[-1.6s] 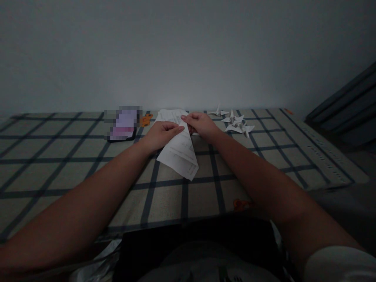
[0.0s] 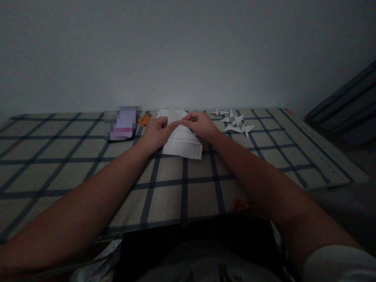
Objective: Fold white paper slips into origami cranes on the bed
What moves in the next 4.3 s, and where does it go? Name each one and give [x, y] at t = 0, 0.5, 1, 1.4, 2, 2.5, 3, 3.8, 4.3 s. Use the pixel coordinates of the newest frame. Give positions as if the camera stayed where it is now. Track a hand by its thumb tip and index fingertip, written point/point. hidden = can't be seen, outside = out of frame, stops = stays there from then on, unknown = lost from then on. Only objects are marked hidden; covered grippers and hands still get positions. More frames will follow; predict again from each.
white printed paper sheet: [183, 140] [182, 137] [179, 133] [176, 131] [168, 125] [173, 129] [172, 127] [174, 130] [176, 133]
left hand: [180, 123]/[176, 130] [180, 123]/[178, 125] [174, 119]/[173, 122] [171, 116]/[169, 120] [160, 109]/[159, 112] [166, 113]/[164, 118] [163, 112]/[161, 115] [168, 115]/[164, 120] [172, 118]/[168, 124]
right hand: [179, 122]/[182, 124] [180, 123]/[181, 125] [179, 122]/[180, 126] [182, 123]/[183, 126] [191, 124]/[190, 127] [188, 125]/[188, 129] [191, 124]/[192, 129] [189, 129]/[184, 129] [180, 128]/[189, 131]

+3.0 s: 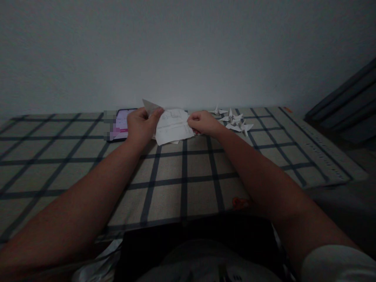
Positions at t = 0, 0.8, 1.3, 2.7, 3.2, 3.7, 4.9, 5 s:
white printed paper sheet: [170, 126] [172, 129] [175, 132] [176, 112] [174, 120] [176, 126] [173, 126] [173, 126]
left hand: [162, 111]/[160, 115] [166, 114]/[163, 120] [170, 117]/[166, 123] [166, 113]/[165, 110] [169, 116]/[166, 116] [165, 116]/[169, 119] [171, 114]/[171, 119] [171, 114]/[171, 119]
right hand: [189, 123]/[190, 128] [188, 128]/[183, 128] [178, 128]/[188, 130] [186, 103]/[188, 110] [189, 113]/[188, 111] [193, 108]/[190, 112] [182, 117]/[184, 118] [181, 119]/[184, 118]

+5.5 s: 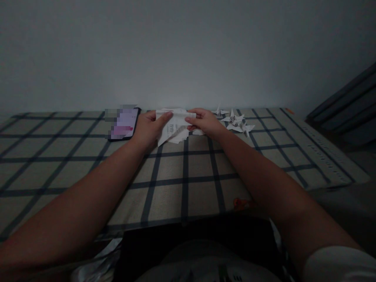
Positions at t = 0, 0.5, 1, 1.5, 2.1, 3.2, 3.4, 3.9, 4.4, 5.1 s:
left hand: [173, 114]/[171, 116] [171, 112]/[171, 117] [176, 117]/[174, 116] [172, 114]/[171, 117] [176, 117]/[175, 121] [172, 115]/[172, 119] [168, 112]/[168, 118] [168, 112]/[167, 118] [173, 119]/[171, 116] [164, 113]/[168, 110]
right hand: [184, 119]/[184, 115] [184, 121]/[187, 120] [184, 118]/[187, 119] [184, 114]/[188, 120] [184, 117]/[187, 121] [186, 116]/[187, 117] [187, 113]/[186, 114] [192, 110]/[186, 104] [185, 117]/[185, 118] [190, 113]/[187, 111]

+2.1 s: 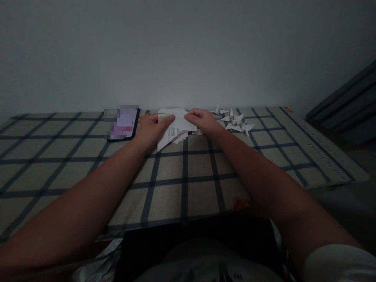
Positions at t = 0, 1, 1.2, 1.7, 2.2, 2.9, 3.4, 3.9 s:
white printed paper sheet: [175, 128] [173, 125] [171, 123] [173, 125] [176, 127] [177, 123] [181, 125] [178, 119]
left hand: [175, 117]/[174, 121] [171, 115]/[171, 119] [167, 112]/[167, 118] [166, 112]/[166, 118] [172, 119]/[170, 116] [163, 113]/[166, 110] [182, 126]/[182, 122] [175, 120]/[169, 119]
right hand: [183, 117]/[186, 121] [185, 116]/[186, 117] [186, 113]/[185, 114] [191, 110]/[185, 104] [184, 117]/[184, 118] [189, 113]/[186, 111] [190, 112]/[187, 111] [183, 116]/[185, 118]

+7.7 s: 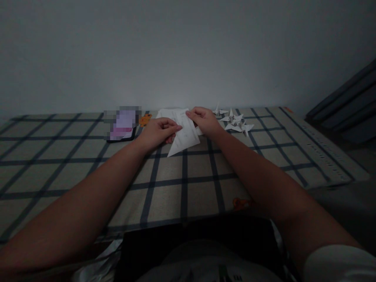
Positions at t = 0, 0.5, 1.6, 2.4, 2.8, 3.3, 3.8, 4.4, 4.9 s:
white printed paper sheet: [185, 134] [185, 136] [176, 139] [177, 149] [177, 150] [177, 150] [177, 151] [173, 145] [177, 149]
left hand: [184, 129]/[178, 130] [184, 133]/[178, 133] [174, 129]/[174, 128] [180, 128]/[177, 128] [180, 129]/[177, 130] [180, 129]/[177, 130] [181, 133]/[177, 133] [177, 124]/[173, 125] [177, 125]/[175, 125]
right hand: [184, 112]/[192, 121] [187, 110]/[193, 120] [183, 118]/[187, 119] [181, 125]/[182, 126] [180, 127]/[180, 127] [180, 128]/[180, 129] [179, 129]/[178, 125] [175, 123]/[182, 127] [179, 126]/[182, 129]

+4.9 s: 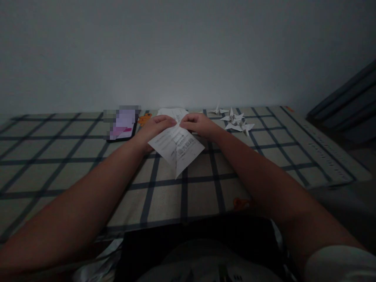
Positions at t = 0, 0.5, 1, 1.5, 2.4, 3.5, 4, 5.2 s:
white printed paper sheet: [177, 149] [188, 152] [190, 153] [190, 153] [196, 150] [132, 118] [185, 144] [181, 143]
left hand: [177, 125]/[174, 124] [180, 129]/[175, 130] [178, 129]/[176, 131] [178, 130]/[176, 132] [178, 131]/[175, 132] [134, 102]/[130, 109] [170, 121]/[166, 123] [177, 124]/[172, 128]
right hand: [179, 126]/[182, 128] [180, 128]/[181, 129] [180, 130]/[182, 132] [179, 130]/[181, 133] [180, 129]/[182, 133] [187, 117]/[190, 120] [178, 128]/[183, 131] [176, 125]/[184, 125]

